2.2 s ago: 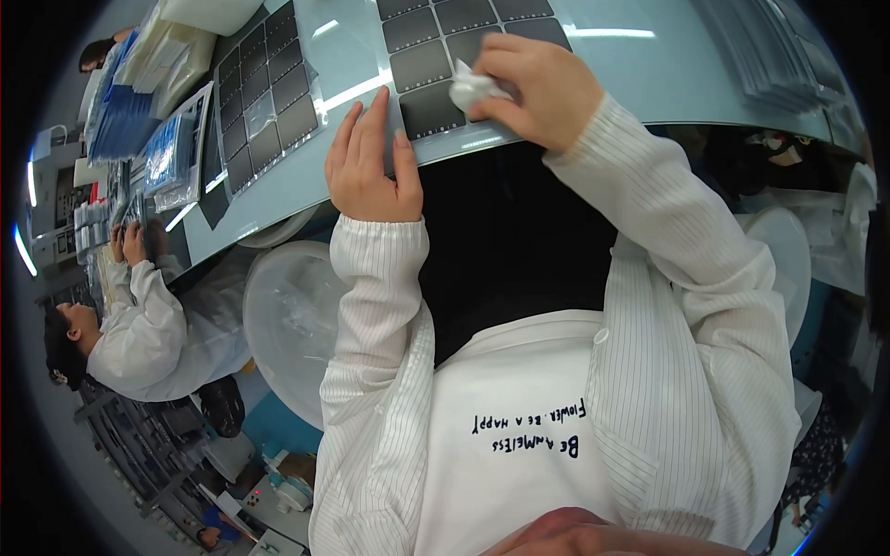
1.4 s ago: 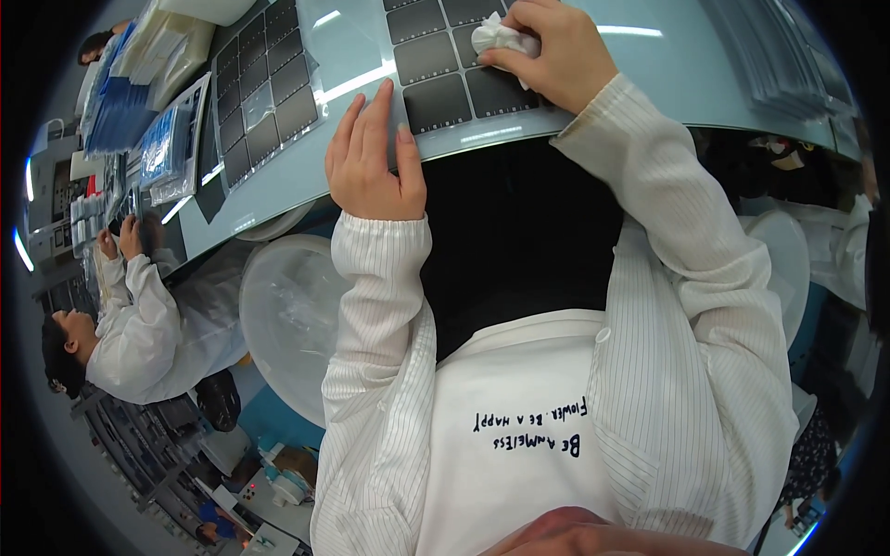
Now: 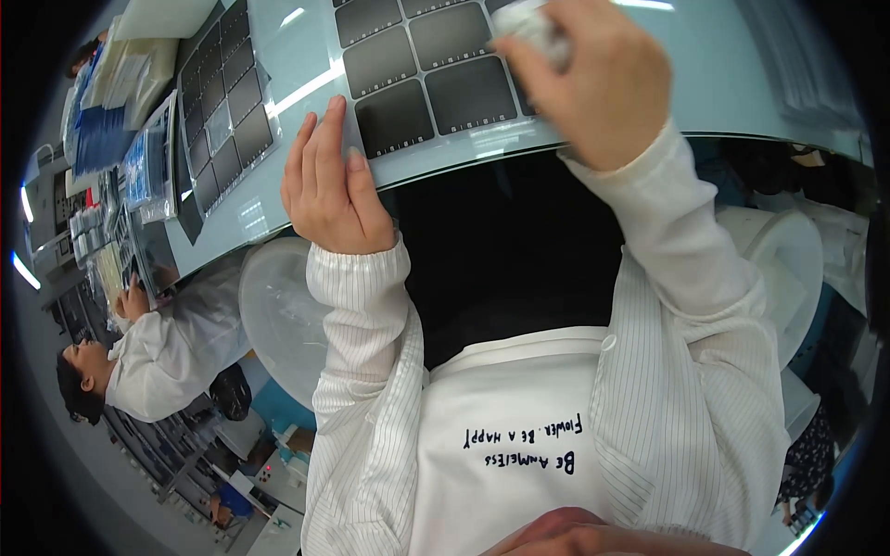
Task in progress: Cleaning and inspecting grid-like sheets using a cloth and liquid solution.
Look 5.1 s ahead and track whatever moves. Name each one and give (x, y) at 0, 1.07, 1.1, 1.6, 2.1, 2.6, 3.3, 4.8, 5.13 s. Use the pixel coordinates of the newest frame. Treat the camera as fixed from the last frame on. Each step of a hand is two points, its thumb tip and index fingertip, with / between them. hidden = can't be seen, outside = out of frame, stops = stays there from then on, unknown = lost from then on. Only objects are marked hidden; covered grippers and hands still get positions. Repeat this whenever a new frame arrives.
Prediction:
crumpled white cloth: (528, 28) (547, 18) (579, 18) outside stops
clear sheet with grid of black squares: (445, 35) (445, 35) (445, 35) (445, 35) (445, 35) (435, 29) outside (447, 6) (445, 24)
black square piece: (470, 95) (470, 95) (470, 95) (470, 95) (470, 95) (469, 87) (420, 115) hidden hidden
black square piece: (394, 118) (394, 118) (394, 118) (394, 118) (394, 118) (390, 118) hidden (412, 129) (426, 163)
left hand: (352, 157)/(339, 105) (356, 165)/(313, 108) (355, 165)/(315, 108) (360, 166)/(339, 109) (368, 152)/(353, 104) (372, 148)/(346, 101) (396, 120)/(386, 134) (393, 199)/(412, 197) (395, 192)/(437, 199)
right hand: (507, 47)/(542, 41) (520, 38)/(551, 24) (553, 30)/(585, 19) (697, 89)/(686, 36) (621, 92)/(610, 53) (551, 82)/(548, 82) (532, 115)/(530, 72) (587, 122)/(577, 76) (603, 168)/(592, 99)

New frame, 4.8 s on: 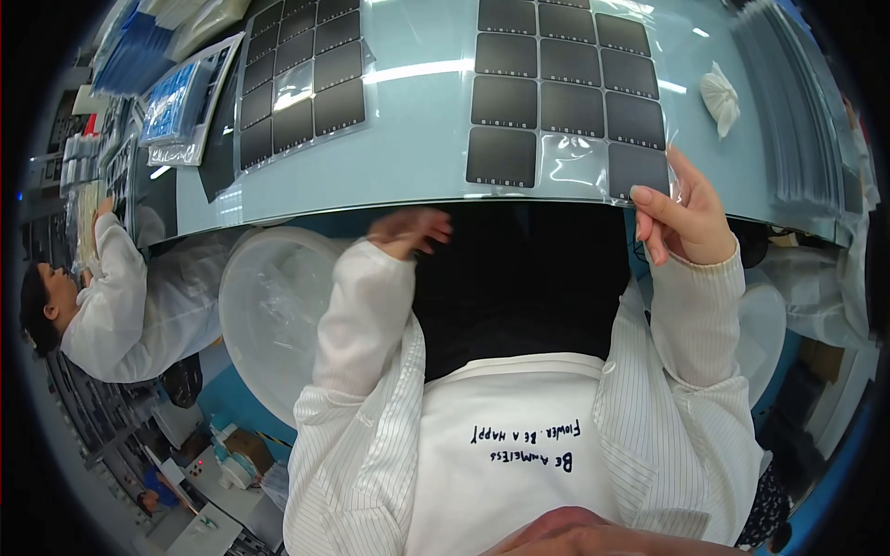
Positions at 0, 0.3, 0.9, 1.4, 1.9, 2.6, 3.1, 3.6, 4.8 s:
clear sheet with grid of black squares: (570, 69) (573, 84) (567, 106) (572, 88) (498, 100) (485, 38) (492, 39) (524, 111) (498, 120)
clear sheet with grid of black squares: (296, 58) (296, 58) (296, 58) (296, 58) (296, 58) (296, 58) (296, 58) (296, 58) (332, 16)
black square piece: (502, 156) (507, 188) (541, 225) (588, 181) (369, 56) (280, 92) (282, 91) (289, 87) (276, 64)
left hand: (429, 214)/(440, 216) (468, 205)/(494, 221) (539, 261)/(532, 248) (529, 227)/(523, 235) (458, 201)/(465, 197) (466, 207)/(470, 207) (469, 209)/(472, 208) (465, 215)/(461, 218) (386, 221)/(387, 226)
right hand: (640, 188)/(630, 150) (644, 223)/(636, 170) (551, 267)/(549, 199) (629, 166)/(628, 161) (414, 44)/(416, 32) (290, 104)/(299, 89) (290, 102)/(301, 88) (346, 21)/(372, 16) outside

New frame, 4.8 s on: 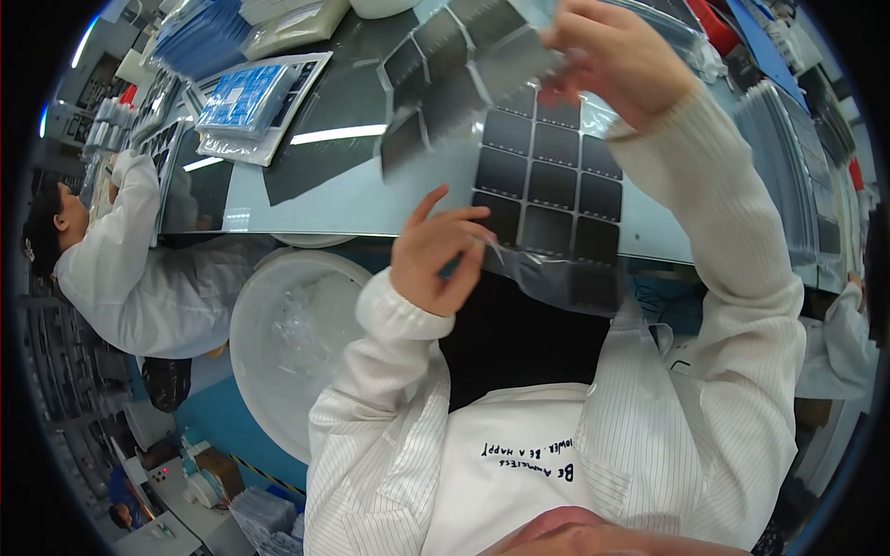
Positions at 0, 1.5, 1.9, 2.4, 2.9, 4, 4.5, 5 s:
crumpled white cloth: (716, 170) (716, 170) (716, 170) (716, 170) (716, 170) (668, 156) (664, 156) (705, 114)
clear sheet with grid of black squares: (552, 185) (388, 112) (402, 107) (407, 88) stops
clear sheet with grid of black squares: (452, 69) (641, 135) (647, 133) stops
black square piece: (407, 95) (629, 174) stops
translucent plastic squeeze bottle: outside outside outside outside outside (609, 107) (601, 93) (606, 76)
left hand: (468, 252)/(467, 256) (301, 208)/(298, 173) (424, 187)/(388, 133) (366, 185)/(350, 117) (499, 2)/outside (553, 131)/(611, 77) (537, 105)/(607, 60) (567, 101)/(606, 44)
right hand: (513, 27)/(522, 39) (680, 189)/(685, 190) (678, 197)/(683, 193) (678, 196)/(683, 195) (714, 193)/(736, 178) (693, 151)/(659, 141) (685, 151)/(652, 140) (726, 115)/(693, 101)

